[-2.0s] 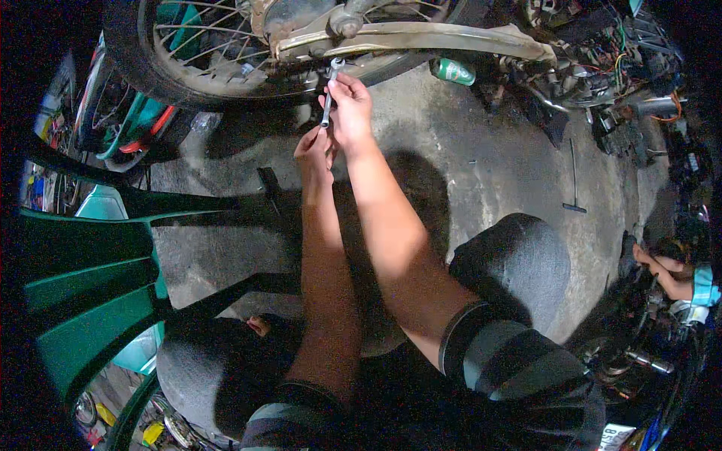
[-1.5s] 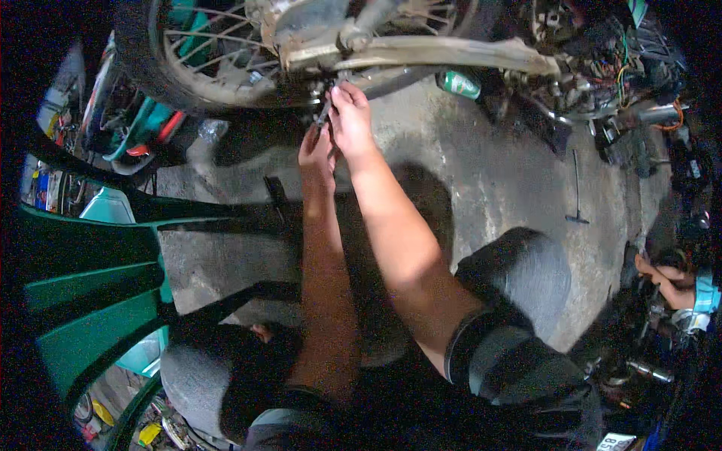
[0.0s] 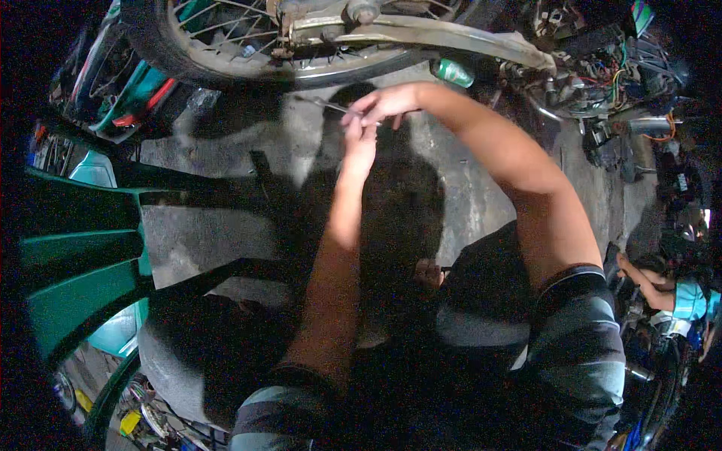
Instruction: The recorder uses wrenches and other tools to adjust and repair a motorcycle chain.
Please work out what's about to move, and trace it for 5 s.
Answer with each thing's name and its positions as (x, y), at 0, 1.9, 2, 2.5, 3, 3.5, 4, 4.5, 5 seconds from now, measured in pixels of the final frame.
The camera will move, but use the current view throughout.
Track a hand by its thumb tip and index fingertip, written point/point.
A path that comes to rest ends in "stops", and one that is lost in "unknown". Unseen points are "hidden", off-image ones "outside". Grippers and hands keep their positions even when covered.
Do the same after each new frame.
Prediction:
silver combination wrench: (334, 107) (378, 43) (379, 44) (378, 43) (377, 46) (374, 56) (320, 85) (317, 85) (314, 82)
left hand: (372, 119)/(371, 112) (384, 46)/(386, 48) (381, 49)/(381, 51) (393, 137)/(394, 138) (399, 145)/(399, 145) (365, 126)/(371, 127) (335, 125)/(340, 126) (310, 117)/(316, 116) (296, 112)/(303, 114)
right hand: (364, 127)/(349, 124) (409, 58)/(407, 50) (408, 61)/(404, 48) (403, 49)/(400, 44) (396, 53)/(395, 49) (388, 60)/(388, 56) (320, 97)/(315, 105) (314, 93)/(317, 104) (309, 95)/(307, 108)

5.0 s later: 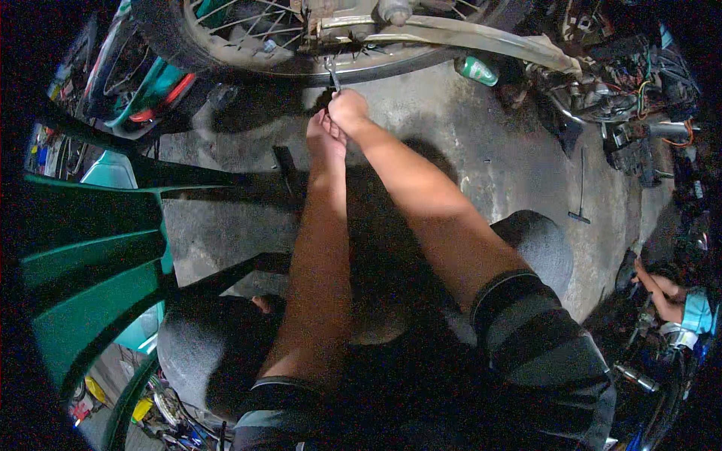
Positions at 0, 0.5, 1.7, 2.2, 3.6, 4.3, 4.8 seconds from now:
silver combination wrench: (335, 81) (343, 79) (315, 78) (313, 69) (517, 87) (519, 83) (513, 78)
left hand: (318, 111)/(325, 113) (320, 102)/(322, 109) (267, 109)/(269, 108) (259, 109)/(269, 108) (499, 95)/(487, 89) (511, 93)/(497, 91) (499, 86)/(488, 90)
right hand: (331, 94)/(329, 107) (350, 92)/(352, 95) (312, 76)/(308, 87) (303, 66)/(299, 83) (520, 98)/(510, 93) (521, 91)/(512, 82) (508, 88)/(504, 80)

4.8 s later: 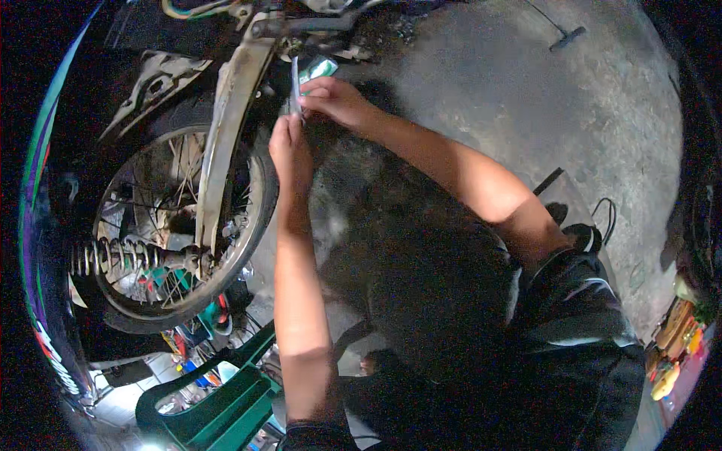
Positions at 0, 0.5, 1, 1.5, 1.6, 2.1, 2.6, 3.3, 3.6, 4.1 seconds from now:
silver combination wrench: (296, 88) (322, 163) (213, 243) (222, 320) (235, 307) (234, 281) (236, 271) (236, 263) (238, 269) (233, 268)
left hand: (295, 117)/(303, 123) (344, 180)/(338, 174) (272, 193)/(264, 184) (238, 217)/(252, 210) (244, 224)/(258, 218) (257, 239)/(267, 231) (243, 282)/(245, 274) (239, 272)/(249, 266) stops
right hand: (303, 103)/(297, 97) (323, 183)/(319, 176) (220, 254)/(215, 242) (227, 322)/(227, 316) (221, 309)/(223, 309) (229, 287)/(224, 274) (244, 288)/(237, 279) (309, 248)/(301, 230) (304, 260)/(297, 243) (290, 262)/(286, 244)

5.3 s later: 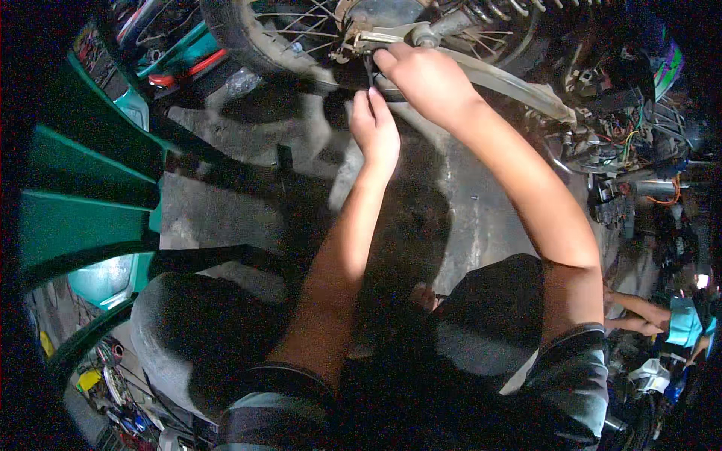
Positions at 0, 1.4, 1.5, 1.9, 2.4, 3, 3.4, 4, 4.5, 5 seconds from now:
silver combination wrench: (370, 77) (303, 32) (320, 23) (349, 8) outside outside outside hidden hidden (349, 157)
left hand: (374, 90)/(378, 99) (304, 46)/(339, 64) (314, 36)/(349, 61) (336, 22)/(360, 42) outside/(357, 10) outside (342, 6)/(335, 9) outside (253, 83)/(281, 78) (325, 149)/(349, 148)
right hand: (402, 78)/(396, 67) outside outside outside outside outside outside outside (308, 40)/(323, 34) (393, 186)/(395, 177)

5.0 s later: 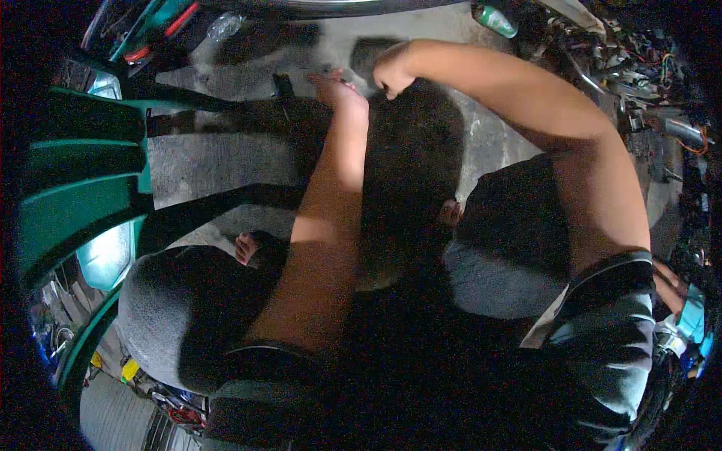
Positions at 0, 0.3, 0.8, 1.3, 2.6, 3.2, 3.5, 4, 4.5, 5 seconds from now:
silver combination wrench: (336, 79) (322, 85) (325, 84) (326, 89) outside outside outside (328, 14) (343, 9) (334, 3)
rusty bolt with nut: hidden (354, 87) (359, 84) (358, 73) (382, 67) (367, 70) (367, 68) (373, 66) (380, 76) (379, 76)
left hand: (308, 77)/(335, 69) (317, 83)/(325, 79) (328, 80)/(332, 84) (325, 76)/(325, 76) (307, 1)/(302, 3) outside/(301, 3) (302, 7)/(294, 11) (354, 19)/(342, 24) outside outside
right hand: (391, 99)/(392, 90) (358, 88)/(354, 79) (364, 84)/(361, 74) (364, 72)/(359, 62) (387, 68)/(381, 57) (371, 71)/(364, 62) (371, 69)/(364, 60) (378, 68)/(373, 58) (387, 75)/(383, 64) (386, 75)/(382, 64)

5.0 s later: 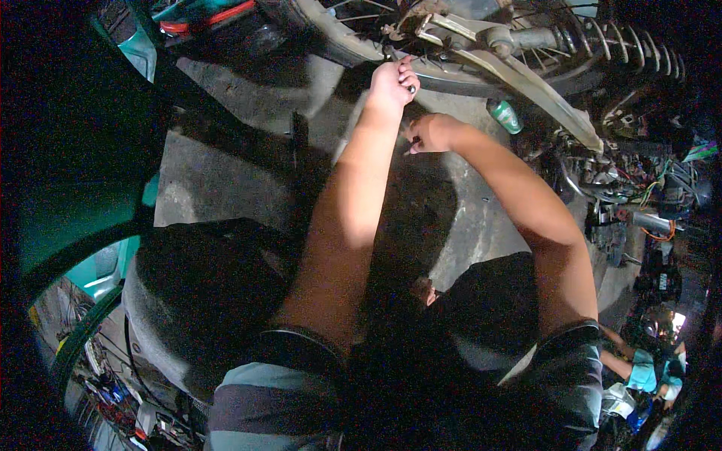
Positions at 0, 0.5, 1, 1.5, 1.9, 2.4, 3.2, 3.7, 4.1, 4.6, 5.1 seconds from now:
silver combination wrench: (398, 68) (398, 70) (396, 69) (393, 72) (387, 71) (412, 86) (392, 90) (384, 85) (382, 83) (384, 74) (407, 72)
rusty bolt with nut: (408, 151) (410, 151) (409, 151) (408, 151) (406, 150) (407, 151) (441, 142) (418, 151) (424, 153) (425, 148) hidden
left hand: (403, 61)/(408, 58) (402, 64)/(409, 58) (402, 63)/(407, 57) (399, 66)/(406, 61) (393, 64)/(404, 63) (417, 84)/(428, 84) (395, 80)/(405, 83) (385, 73)/(394, 76) (385, 74)/(393, 76) (390, 76)/(397, 77) (421, 84)/(409, 78)
right hand: (415, 153)/(415, 141) (416, 154)/(413, 141) (415, 151)/(417, 140) (415, 150)/(416, 138) (413, 150)/(414, 139) (414, 152)/(414, 142) (448, 140)/(441, 131) (426, 154)/(422, 139) (433, 157)/(428, 144) (433, 154)/(432, 135) (405, 126)/(403, 108)

